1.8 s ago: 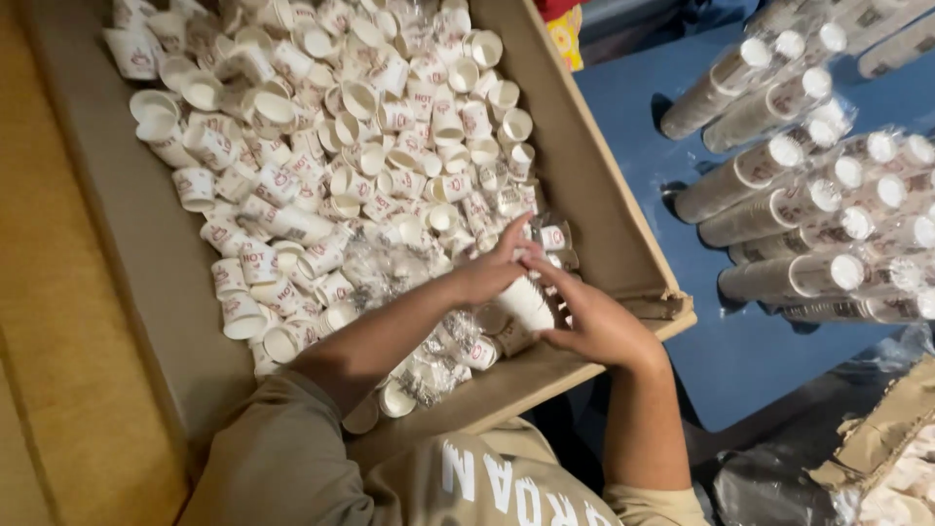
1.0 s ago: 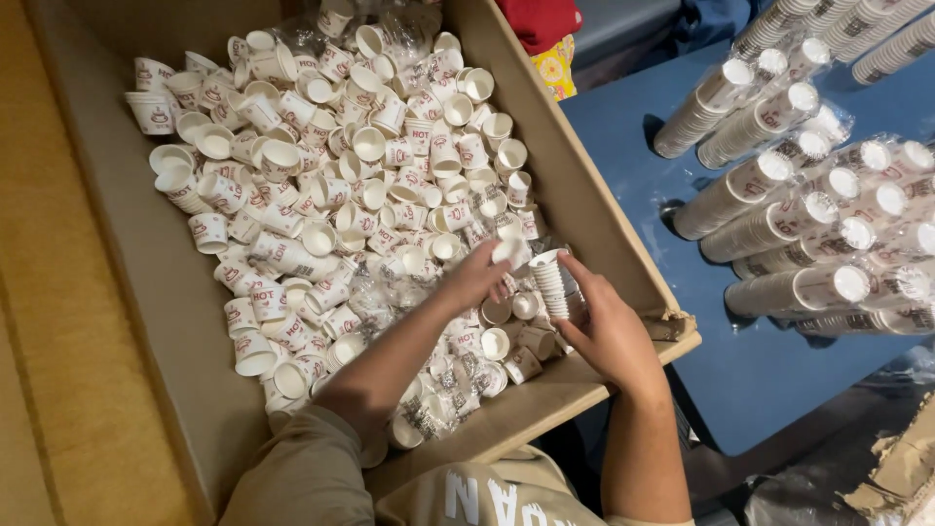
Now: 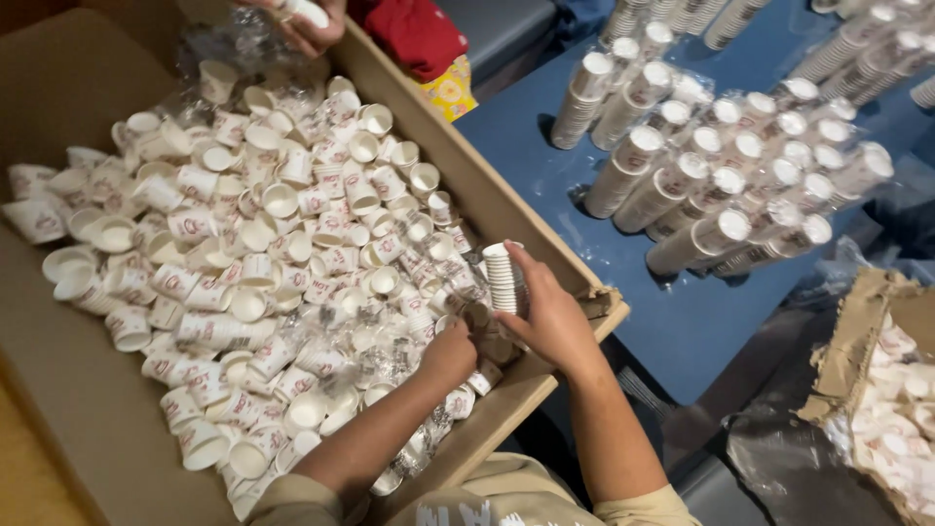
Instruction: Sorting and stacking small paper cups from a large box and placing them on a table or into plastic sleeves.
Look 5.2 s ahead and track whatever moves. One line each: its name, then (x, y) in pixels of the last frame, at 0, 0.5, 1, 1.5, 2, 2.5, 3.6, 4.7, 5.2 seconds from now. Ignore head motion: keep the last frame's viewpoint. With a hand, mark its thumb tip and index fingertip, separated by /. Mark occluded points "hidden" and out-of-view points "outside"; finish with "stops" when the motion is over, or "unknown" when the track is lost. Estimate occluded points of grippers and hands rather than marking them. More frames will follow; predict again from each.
stack of white paper cups: (501, 281) (494, 293) (480, 306) (487, 300) (481, 301) (468, 332) (489, 286) (509, 274) (543, 258)
left hand: (466, 347)/(463, 328) (458, 318)/(465, 315) (433, 278)/(428, 264) (450, 298)/(441, 305) (440, 315)/(441, 325) (444, 327)/(441, 343) (438, 296)/(434, 267) (389, 288)/(385, 262) (379, 268)/(369, 239)
right hand: (496, 316)/(515, 240) (498, 333)/(495, 253) (501, 346)/(475, 275) (503, 346)/(487, 268) (502, 345)/(483, 264) (517, 355)/(454, 306) (498, 327)/(502, 245) (499, 318)/(533, 233) (527, 289)/(605, 223)

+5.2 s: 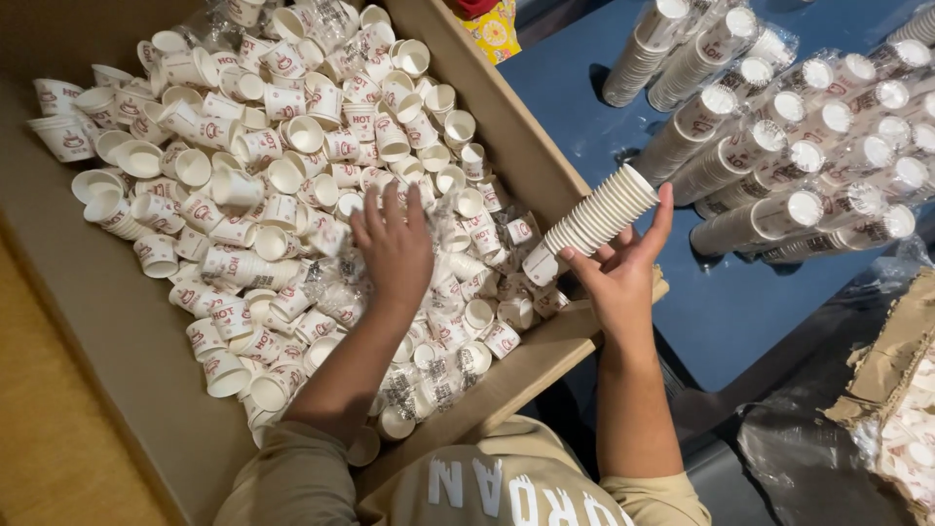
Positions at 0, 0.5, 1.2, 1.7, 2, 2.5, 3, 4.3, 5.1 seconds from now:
stack of white paper cups: (592, 224) (592, 228) (557, 237) (502, 267) (511, 278) (565, 230) (629, 224) (583, 236) (557, 247)
clear plastic sleeve: hidden hidden hidden hidden hidden hidden (511, 259) (528, 269) (520, 297)
left hand: (415, 217)/(408, 185) (474, 294)/(474, 290) (493, 263)/(460, 265) (490, 259)/(466, 218) (496, 271)/(481, 205) (441, 185)/(438, 159) (489, 234)/(494, 225) (529, 264)/(527, 257) (543, 306)/(539, 248)
right hand: (570, 254)/(666, 191) (567, 255)/(666, 190) (543, 284)/(591, 194) (534, 306)/(510, 244) (534, 322)/(512, 242) (540, 276)/(599, 193) (608, 240)/(714, 215) (565, 265)/(634, 217) (551, 282)/(609, 220)

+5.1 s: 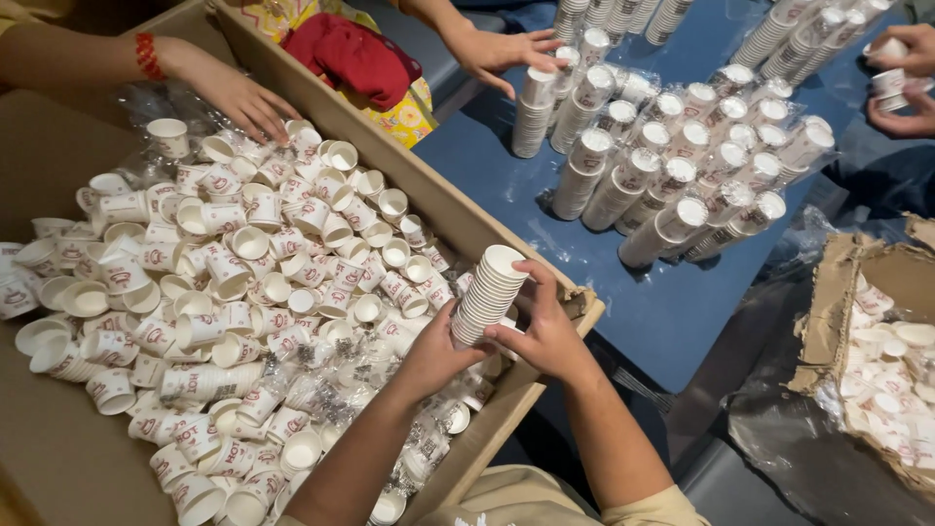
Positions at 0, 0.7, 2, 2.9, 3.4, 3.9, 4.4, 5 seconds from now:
stack of white paper cups: (486, 297) (449, 320) (468, 370) (416, 336) (464, 371) (741, 295) (701, 249) (700, 263)
clear plastic sleeve: (467, 351) (451, 334) (462, 342) (418, 344) (456, 377) (744, 294) (704, 247) (703, 261)
left hand: (490, 354)/(475, 300) (473, 334)/(459, 293) (458, 316)/(456, 321) (350, 286)/(371, 286) (437, 297)/(459, 301) (451, 301)/(435, 292) (492, 354)/(482, 330) (484, 367)/(477, 316)
right hand: (486, 331)/(521, 263) (473, 347)/(459, 302) (468, 368)/(460, 309) (503, 310)/(501, 288) (481, 365)/(465, 318) (680, 302)/(724, 284) (677, 271)/(725, 263) (535, 300)/(548, 281)

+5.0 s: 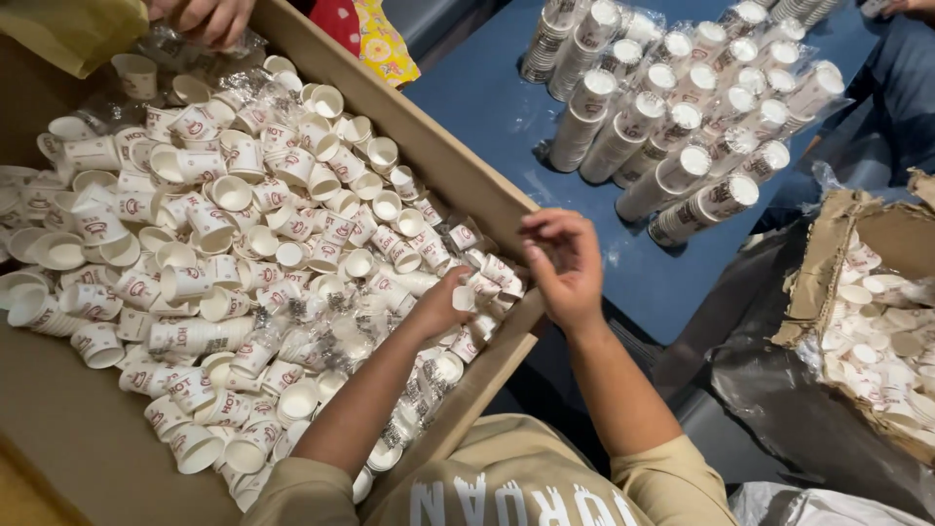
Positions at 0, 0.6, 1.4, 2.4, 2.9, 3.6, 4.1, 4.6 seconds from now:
stack of white paper cups: (465, 298) (491, 245) (478, 250) (483, 241) (471, 253) (473, 254) (470, 251) (460, 279)
left hand: (477, 319)/(470, 268) (463, 262)/(465, 245) (400, 233)/(400, 223) (421, 275)/(423, 271) (428, 238)/(427, 233) (420, 257)/(409, 238) (399, 243)/(403, 226) (421, 281)/(437, 272)
right hand: (533, 248)/(548, 228) (479, 269)/(494, 224) (487, 271)/(477, 220) (478, 262)/(495, 210) (477, 282)/(476, 225) (472, 284)/(474, 229) (478, 283)/(473, 227) (478, 298)/(454, 245)

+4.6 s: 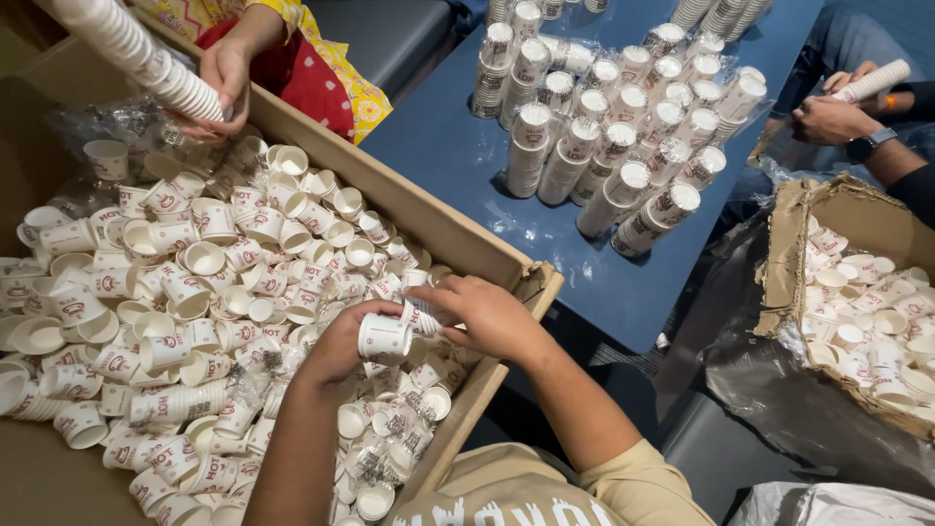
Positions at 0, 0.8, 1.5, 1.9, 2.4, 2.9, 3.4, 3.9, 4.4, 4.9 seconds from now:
left hand: (390, 324)/(404, 313) (396, 316)/(405, 299) (386, 306)/(389, 277) (376, 299)/(354, 288) (367, 291)/(369, 281) (396, 313)/(414, 304) (368, 281)/(380, 270) (327, 253)/(277, 223) (339, 290)/(327, 277) (414, 311)/(414, 311)
right hand: (444, 334)/(412, 287) (437, 342)/(406, 287) (436, 342)/(410, 290) (435, 354)/(409, 295) (430, 340)/(414, 283) (435, 351)/(399, 300) (430, 333)/(416, 276) (430, 331)/(422, 270) (430, 334)/(420, 273) (435, 345)/(412, 277)

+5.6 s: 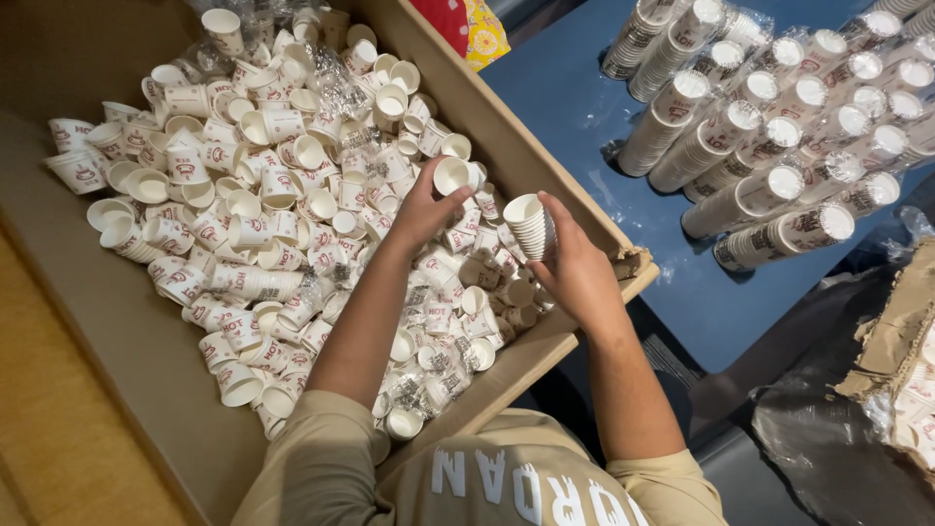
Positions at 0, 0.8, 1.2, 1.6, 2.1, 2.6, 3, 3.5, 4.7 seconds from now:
stack of white paper cups: (529, 228) (536, 207) (559, 198) (552, 202) (500, 245) (537, 215) (531, 218) (514, 226) (561, 223)
small white printed paper cup: hidden (472, 174) (476, 170) (463, 167) (475, 221) hidden hidden hidden hidden
left hand: (469, 189)/(452, 158) (480, 205)/(466, 186) (483, 184)/(469, 163) (439, 163)/(453, 159) (490, 214)/(495, 192) (455, 191)/(446, 170) (460, 195)/(460, 177) (491, 219)/(492, 181) (420, 232)/(420, 228)
right hand: (529, 269)/(545, 196) (532, 261)/(562, 184) (546, 245)/(597, 180) (545, 250)/(587, 183) (527, 285)/(510, 218) (536, 262)/(558, 188) (536, 265)/(556, 191) (537, 282)/(531, 204) (531, 274)/(620, 175)

